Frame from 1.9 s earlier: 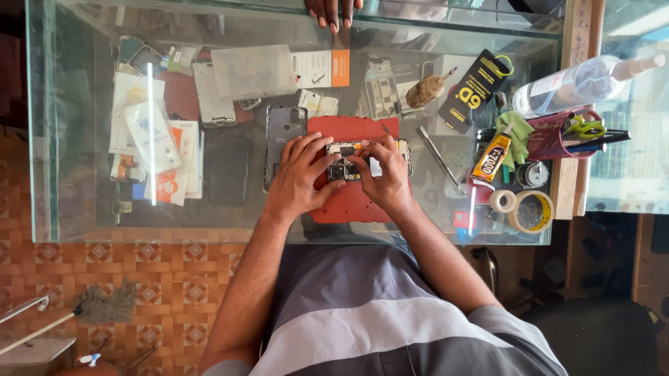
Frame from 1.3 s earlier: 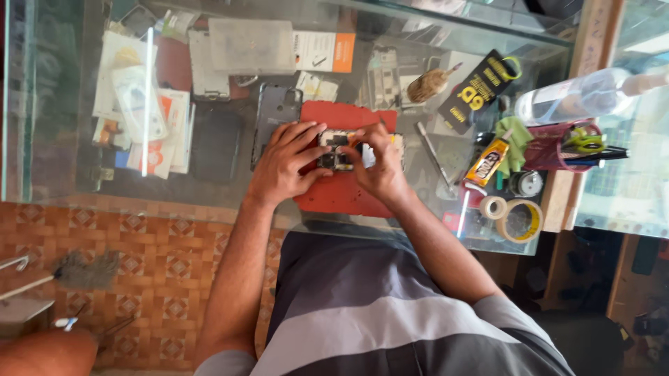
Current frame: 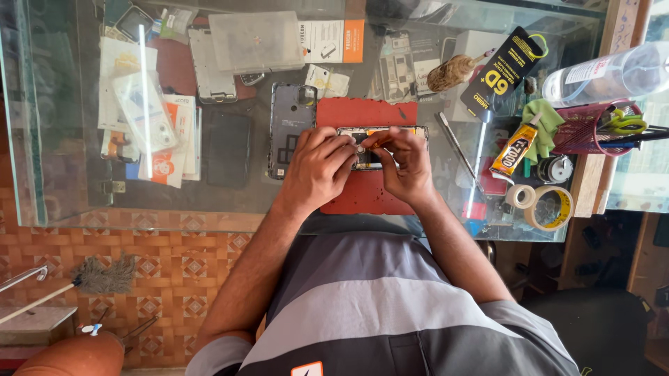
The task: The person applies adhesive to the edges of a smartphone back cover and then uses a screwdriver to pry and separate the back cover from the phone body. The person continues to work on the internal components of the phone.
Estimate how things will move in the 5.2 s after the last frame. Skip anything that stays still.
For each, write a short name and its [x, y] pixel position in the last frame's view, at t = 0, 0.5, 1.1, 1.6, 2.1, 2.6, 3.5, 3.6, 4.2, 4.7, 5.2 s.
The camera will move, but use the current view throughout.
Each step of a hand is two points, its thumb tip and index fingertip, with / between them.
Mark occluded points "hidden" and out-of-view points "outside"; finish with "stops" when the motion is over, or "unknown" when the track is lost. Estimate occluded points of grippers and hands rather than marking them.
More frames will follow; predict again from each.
orange precision screwdriver: [383, 142] [414, 138] [391, 133] [384, 136] [382, 141] [372, 142] [368, 159] [366, 178] [423, 132] [427, 152] [398, 128]
left hand: [355, 158]/[354, 149] [363, 149]/[359, 146] [308, 142]/[302, 138] [296, 145]/[293, 142] [297, 143]/[296, 138] [362, 174]/[346, 134] [361, 170]/[359, 144] [356, 170]/[359, 143] [364, 149]/[364, 140] [359, 144]/[354, 138] [349, 143]/[352, 127]
right hand: [379, 148]/[391, 129] [408, 144]/[438, 120] [382, 143]/[409, 125] [376, 145]/[401, 128] [376, 145]/[390, 134] [377, 152]/[381, 144] [369, 163]/[371, 140] [368, 163]/[361, 143] [399, 141]/[408, 129] [404, 147]/[410, 141] [385, 143]/[423, 118]

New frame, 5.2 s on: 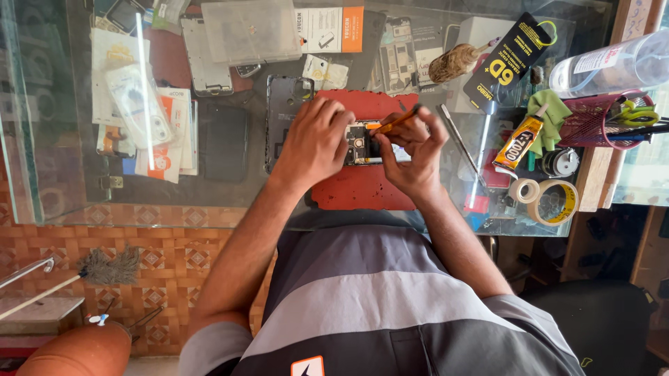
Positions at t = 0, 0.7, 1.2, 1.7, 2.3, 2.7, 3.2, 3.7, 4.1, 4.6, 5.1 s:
orange precision screwdriver: [395, 122] [382, 127] [371, 138] [368, 136] [434, 149] [413, 153] [405, 115] [383, 115] [371, 125] [373, 124] [376, 121]
left hand: [346, 137]/[347, 121] [356, 168]/[345, 130] [352, 166]/[346, 129] [356, 164]/[346, 129] [354, 143]/[353, 140] [358, 146]/[356, 137] [343, 143]/[336, 133] [289, 138]/[281, 131] [289, 137]/[286, 126] [321, 145]/[316, 133] [364, 171]/[355, 133]
right hand: [382, 137]/[420, 111] [377, 139]/[400, 121] [360, 148]/[379, 138] [375, 148]/[372, 139] [424, 134]/[414, 124] [394, 149]/[390, 135] [388, 129]/[444, 95] [374, 125]/[403, 109] [355, 125]/[376, 111] [371, 131]/[373, 117] [379, 123]/[375, 117]

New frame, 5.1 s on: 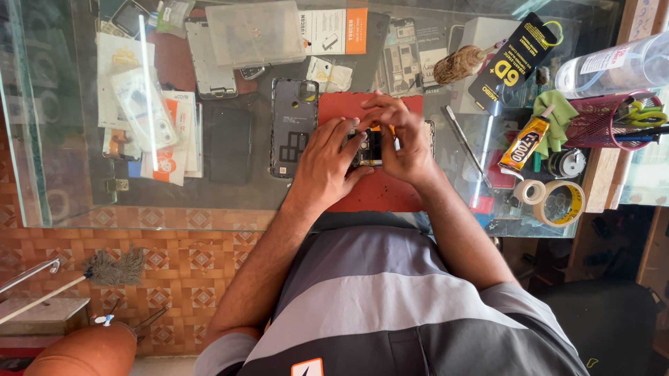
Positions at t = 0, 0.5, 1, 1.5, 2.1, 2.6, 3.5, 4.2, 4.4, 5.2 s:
orange precision screwdriver: [383, 123] [383, 115] [411, 121] [374, 130] [355, 134] [357, 126] [354, 128] [393, 119] [395, 119] [363, 112]
left hand: [370, 173]/[361, 135] [369, 162]/[359, 134] [363, 128]/[363, 125] [306, 124]/[298, 124] [298, 136]/[289, 136] [336, 163]/[316, 132] [349, 172]/[334, 133] [345, 137]/[341, 135] [339, 134]/[336, 136] [294, 138]/[286, 137]
right hand: [385, 125]/[382, 120] [379, 122]/[398, 100] [404, 128]/[438, 106] [367, 138]/[390, 116] [357, 139]/[361, 132] [346, 130]/[360, 112] [353, 137]/[356, 123] [392, 127]/[416, 103] [391, 127]/[418, 99] [359, 121]/[379, 93]

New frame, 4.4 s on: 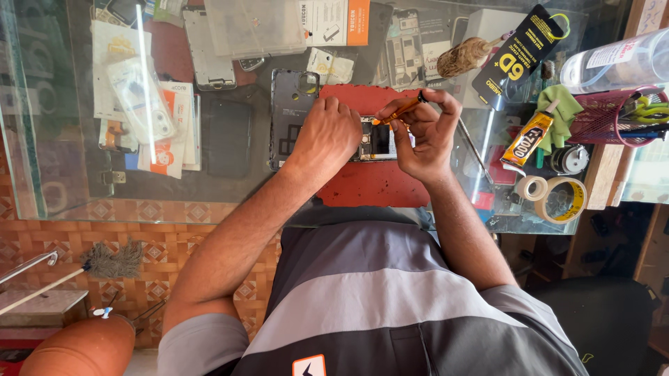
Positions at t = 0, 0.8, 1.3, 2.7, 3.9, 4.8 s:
orange precision screwdriver: [399, 112] [366, 104] [351, 112] [357, 108] [419, 126] [368, 106]
left hand: [341, 127]/[338, 128] [295, 130]/[287, 129] [302, 133]/[298, 121] [352, 169]/[338, 127] [336, 103]/[329, 109] [352, 164]/[333, 117]
right hand: [395, 121]/[424, 92] [362, 114]/[384, 84] [361, 115]/[356, 116] [365, 113]/[367, 99] [413, 134]/[449, 103] [362, 117]/[387, 99]

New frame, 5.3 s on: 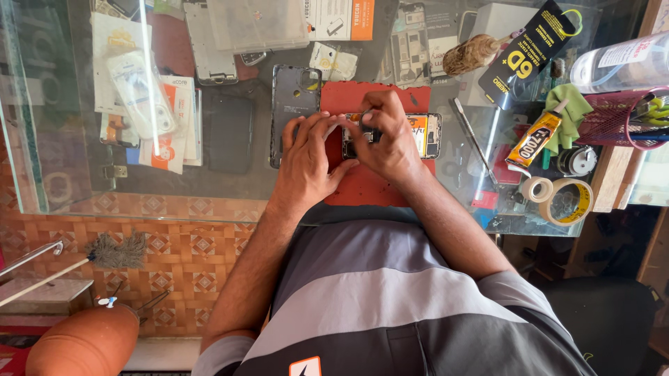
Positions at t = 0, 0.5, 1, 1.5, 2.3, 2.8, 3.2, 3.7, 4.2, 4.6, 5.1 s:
orange precision screwdriver: [359, 115] [359, 114] [400, 104] [417, 149] [398, 144] [387, 151] [383, 157] [430, 135] [392, 136] [368, 142] [358, 151]
left hand: [355, 162]/[336, 117] [357, 162]/[332, 118] [347, 128]/[345, 113] [345, 111]/[339, 113] [297, 132]/[289, 133] [361, 169]/[354, 118] [360, 164]/[353, 116] [373, 158]/[373, 140] [334, 147]/[333, 137] [301, 140]/[301, 125] [333, 160]/[309, 113]
right hand: [345, 118]/[366, 108] [365, 126]/[368, 114] [396, 112]/[424, 94] [408, 157]/[440, 138] [393, 152]/[418, 140] [375, 152]/[392, 146] [386, 166]/[395, 159] [416, 141]/[455, 119] [381, 149]/[416, 125] [363, 152]/[382, 137] [343, 158]/[362, 152]

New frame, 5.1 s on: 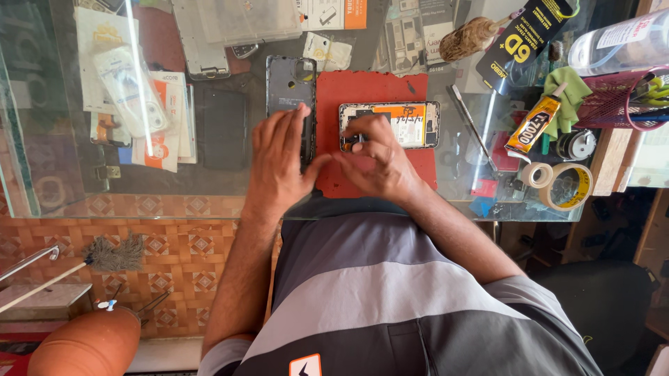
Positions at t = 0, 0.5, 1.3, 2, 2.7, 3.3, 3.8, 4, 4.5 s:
orange precision screwdriver: [353, 144] [343, 150] [345, 147] [371, 129] [474, 116] [469, 131] [438, 136] [433, 136] [420, 141]
opened smartphone body: [389, 126] [389, 126] [389, 126] [389, 126] [389, 126] [391, 124] [367, 119] stops
dark phone back cover: [291, 107] [291, 107] [291, 107] [291, 107] [291, 107] [291, 107] [291, 107] [291, 103] [260, 93]
left hand: [328, 154]/[302, 106] [340, 147]/[316, 111] [344, 147]/[315, 111] [345, 151]/[334, 129] [300, 137]/[299, 123] [376, 155]/[387, 120] [347, 163]/[338, 92] [334, 162]/[303, 85] [303, 136]/[263, 72]
right hand: [338, 152]/[357, 145] [353, 151]/[349, 152] [360, 147]/[357, 143] [369, 137]/[390, 117] [451, 121]/[508, 105] [455, 137]/[506, 124] [424, 143]/[463, 135] [420, 142]/[455, 134] [412, 144]/[434, 136]

